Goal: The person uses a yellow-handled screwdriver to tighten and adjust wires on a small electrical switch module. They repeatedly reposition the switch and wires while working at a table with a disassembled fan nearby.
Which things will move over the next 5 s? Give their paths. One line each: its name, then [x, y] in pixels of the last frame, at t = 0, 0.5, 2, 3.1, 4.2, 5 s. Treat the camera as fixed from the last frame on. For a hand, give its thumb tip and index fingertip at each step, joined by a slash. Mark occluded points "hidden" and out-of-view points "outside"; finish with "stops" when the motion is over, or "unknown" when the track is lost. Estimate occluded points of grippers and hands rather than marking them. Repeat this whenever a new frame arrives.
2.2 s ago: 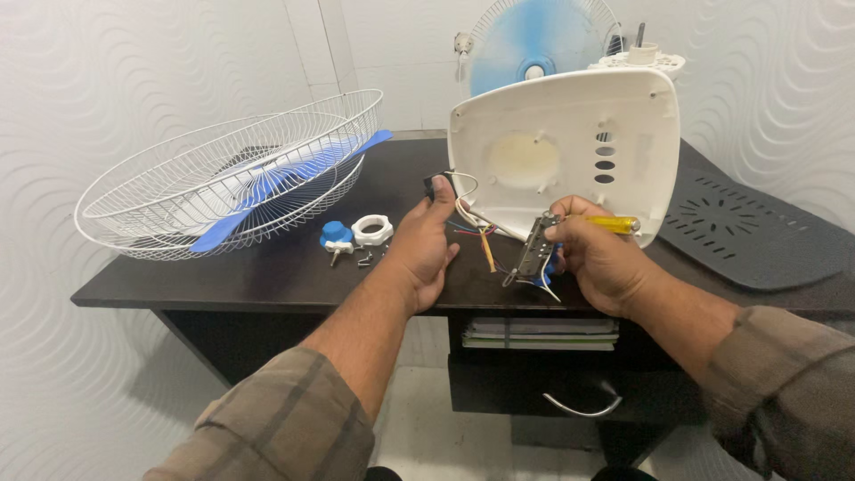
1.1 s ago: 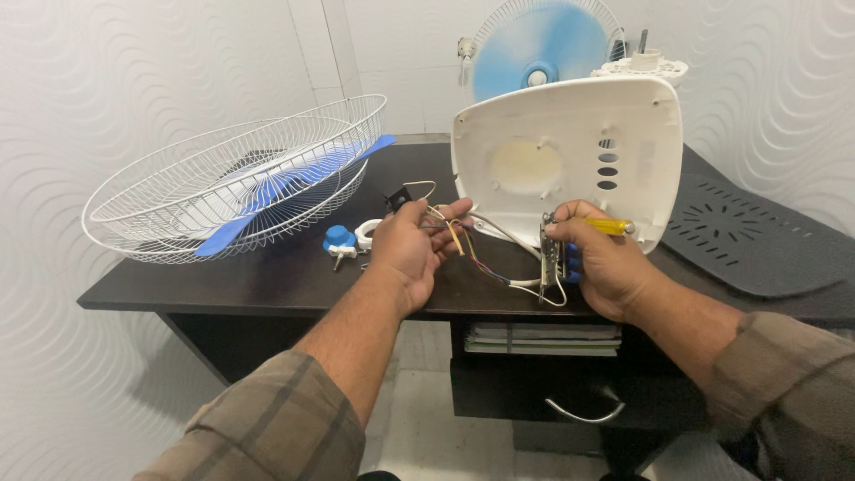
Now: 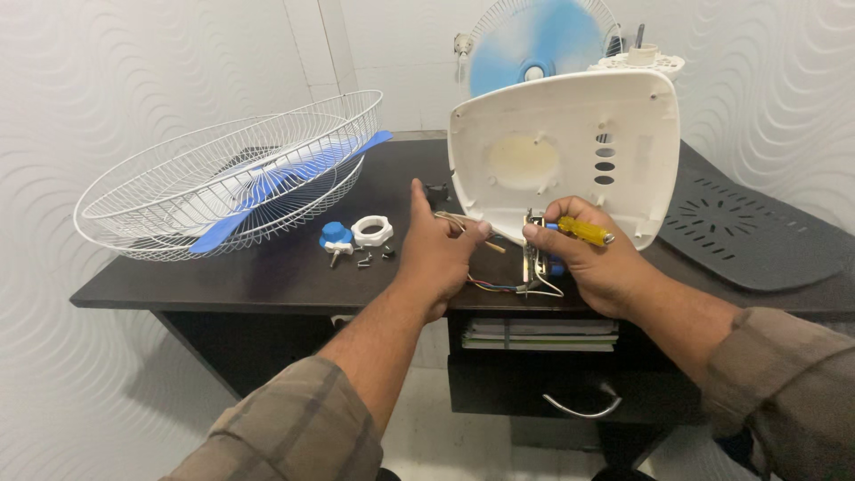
yellow-handled screwdriver: [577, 230] [593, 217] [567, 233] [540, 244] [547, 247] [563, 239]
switch module with blue buttons: [537, 254] [541, 246] [528, 257] [517, 271] [513, 278] [519, 273]
wire bundle with black capacitor: [473, 247] [483, 250] [487, 256] [486, 273] [487, 282] [491, 282]
left hand: [487, 230]/[408, 194] [484, 243]/[413, 184] [487, 234]/[489, 227] [499, 243]/[497, 242] [505, 253]/[503, 253] [506, 246]/[503, 250]
right hand: [532, 230]/[544, 222] [552, 218]/[550, 216] [523, 231]/[535, 226] [508, 242]/[518, 239] [515, 249]/[536, 229] [524, 246]/[542, 222]

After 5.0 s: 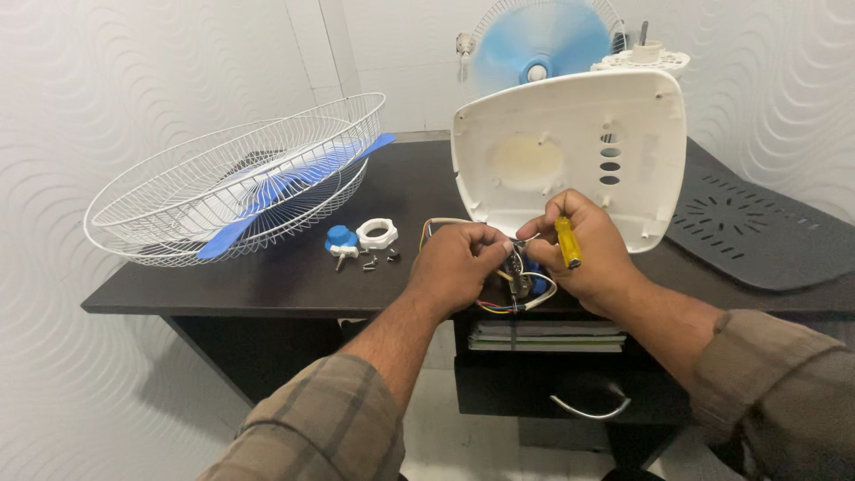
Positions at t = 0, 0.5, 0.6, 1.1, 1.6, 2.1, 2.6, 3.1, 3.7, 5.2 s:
yellow-handled screwdriver: [566, 239] [563, 242] [563, 242] [563, 240] [572, 236] [572, 238] [570, 243] [570, 227] [609, 216] [553, 214]
left hand: [509, 247]/[506, 251] [509, 248]/[509, 251] [509, 249]/[509, 251] [512, 248]/[508, 251] [511, 250]/[503, 250] [508, 249]/[503, 252] [509, 242]/[504, 251] [508, 239]/[503, 253] [506, 249]/[502, 251] [487, 266]/[487, 267]
right hand: [527, 246]/[544, 223] [523, 246]/[541, 230] [521, 246]/[540, 229] [524, 248]/[541, 229] [524, 243]/[543, 227] [524, 245]/[545, 226] [523, 242]/[545, 226] [534, 216]/[528, 219] [556, 220]/[537, 236] [518, 218]/[515, 214]

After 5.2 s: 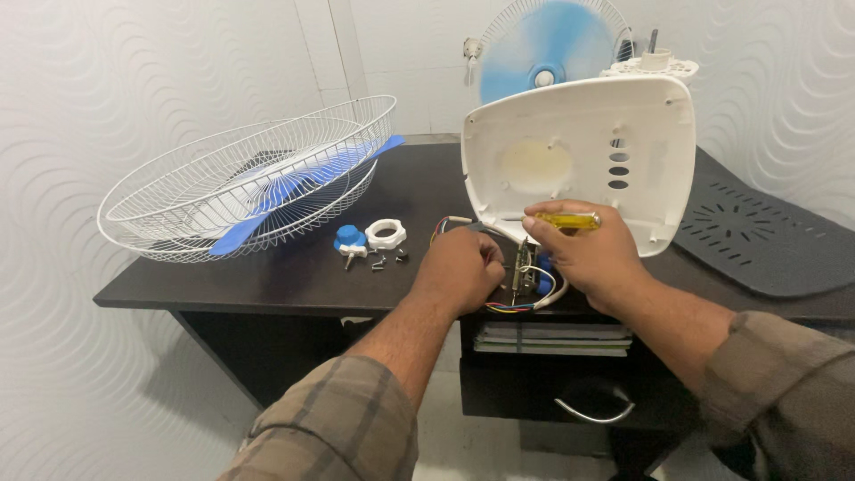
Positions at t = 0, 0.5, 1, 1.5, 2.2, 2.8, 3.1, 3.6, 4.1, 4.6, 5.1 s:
yellow-handled screwdriver: [561, 220] [539, 195] [529, 197] [537, 205] [538, 210] [567, 198] [574, 196] [542, 207] [536, 206] stops
switch module with blue buttons: [529, 274] [526, 281] [527, 287] [527, 290] [525, 294] [531, 287] [532, 286] [527, 293] stops
right hand: [526, 223]/[523, 219] [517, 213]/[516, 230] [512, 216]/[516, 230] [512, 229]/[514, 233] [510, 237]/[566, 150] [540, 220]/[583, 157] [545, 216]/[591, 153] [515, 235]/[557, 165] [510, 234]/[550, 166] stops

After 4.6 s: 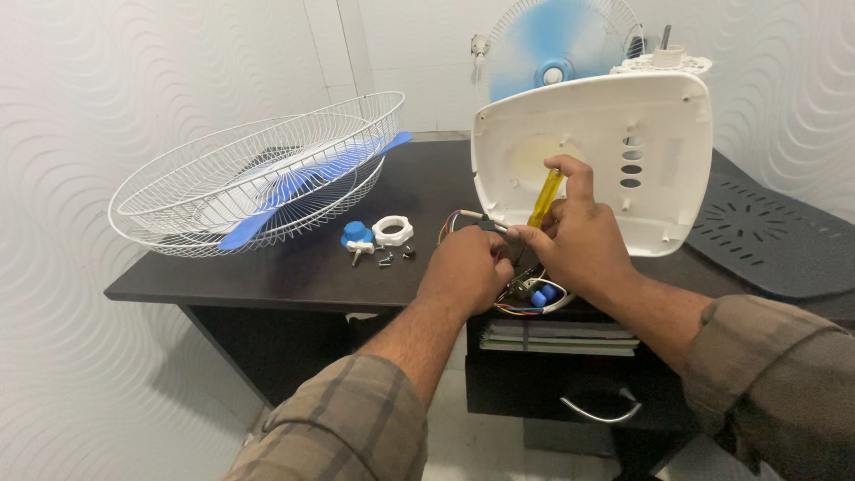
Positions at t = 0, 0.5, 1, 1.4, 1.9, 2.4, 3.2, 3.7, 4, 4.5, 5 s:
yellow-handled screwdriver: [544, 202] [542, 204] [548, 201] [541, 204] [568, 189] [600, 160] [592, 156] [561, 184] [583, 166] [569, 162] [587, 145]
switch module with blue buttons: [533, 290] [533, 288] [531, 289] [530, 290] [547, 305] stops
wire bundle with black capacitor: [512, 285] [511, 285] [511, 284] [511, 285] [512, 278] [532, 261] [547, 228] [547, 233] [558, 221] [539, 220] [554, 217]
left hand: [504, 265]/[499, 265] [506, 264]/[499, 268] [504, 261]/[499, 267] [504, 264]/[497, 266] [504, 252]/[501, 252] [511, 197]/[509, 193] [523, 144]/[526, 145] [524, 154]/[527, 164] [525, 164]/[525, 165] [528, 158]/[526, 164] [526, 153]/[534, 155]
right hand: [514, 231]/[556, 163] [514, 233]/[553, 163] [522, 227]/[565, 159] [515, 232]/[548, 163] [538, 208]/[589, 146] [573, 188]/[571, 157] [535, 180]/[532, 172] [526, 204]/[526, 185] [544, 183]/[545, 178] [538, 176]/[543, 175] [543, 158]/[531, 159]

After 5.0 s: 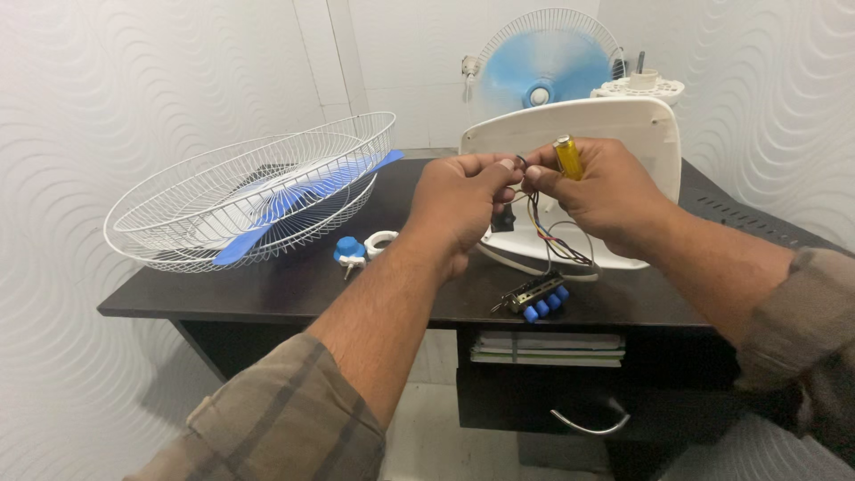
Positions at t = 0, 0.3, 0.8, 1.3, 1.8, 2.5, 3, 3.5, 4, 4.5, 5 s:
left hand: [513, 168]/[521, 171] [516, 162]/[522, 166] [518, 162]/[520, 161] [515, 154]/[519, 154] [512, 153]/[520, 155] [516, 160]/[518, 167] [508, 154]/[507, 163] [498, 152]/[510, 170] [516, 163]/[513, 169] [504, 171]/[507, 174] [477, 170]/[474, 192]

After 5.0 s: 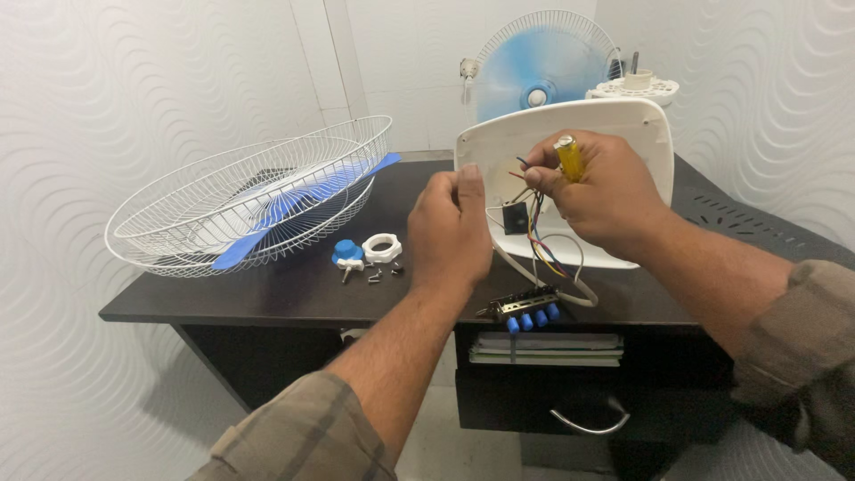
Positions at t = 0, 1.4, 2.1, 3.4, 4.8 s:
yellow-handled screwdriver: [569, 160] [568, 201] [570, 201] [571, 189] [541, 225]
switch module with blue buttons: [526, 307] [498, 205] [501, 202] [485, 211] [493, 253]
wire bundle with black capacitor: [533, 230] [537, 264] [542, 264] [537, 261] [536, 270]
left hand: [474, 167]/[471, 189] [483, 182]/[495, 180] [484, 176]/[503, 187] [514, 205]/[509, 201] [496, 222]/[509, 234]
right hand: [528, 175]/[527, 174] [534, 211]/[522, 218] [530, 209]/[518, 223] [528, 198]/[521, 217] [514, 231]/[524, 232]

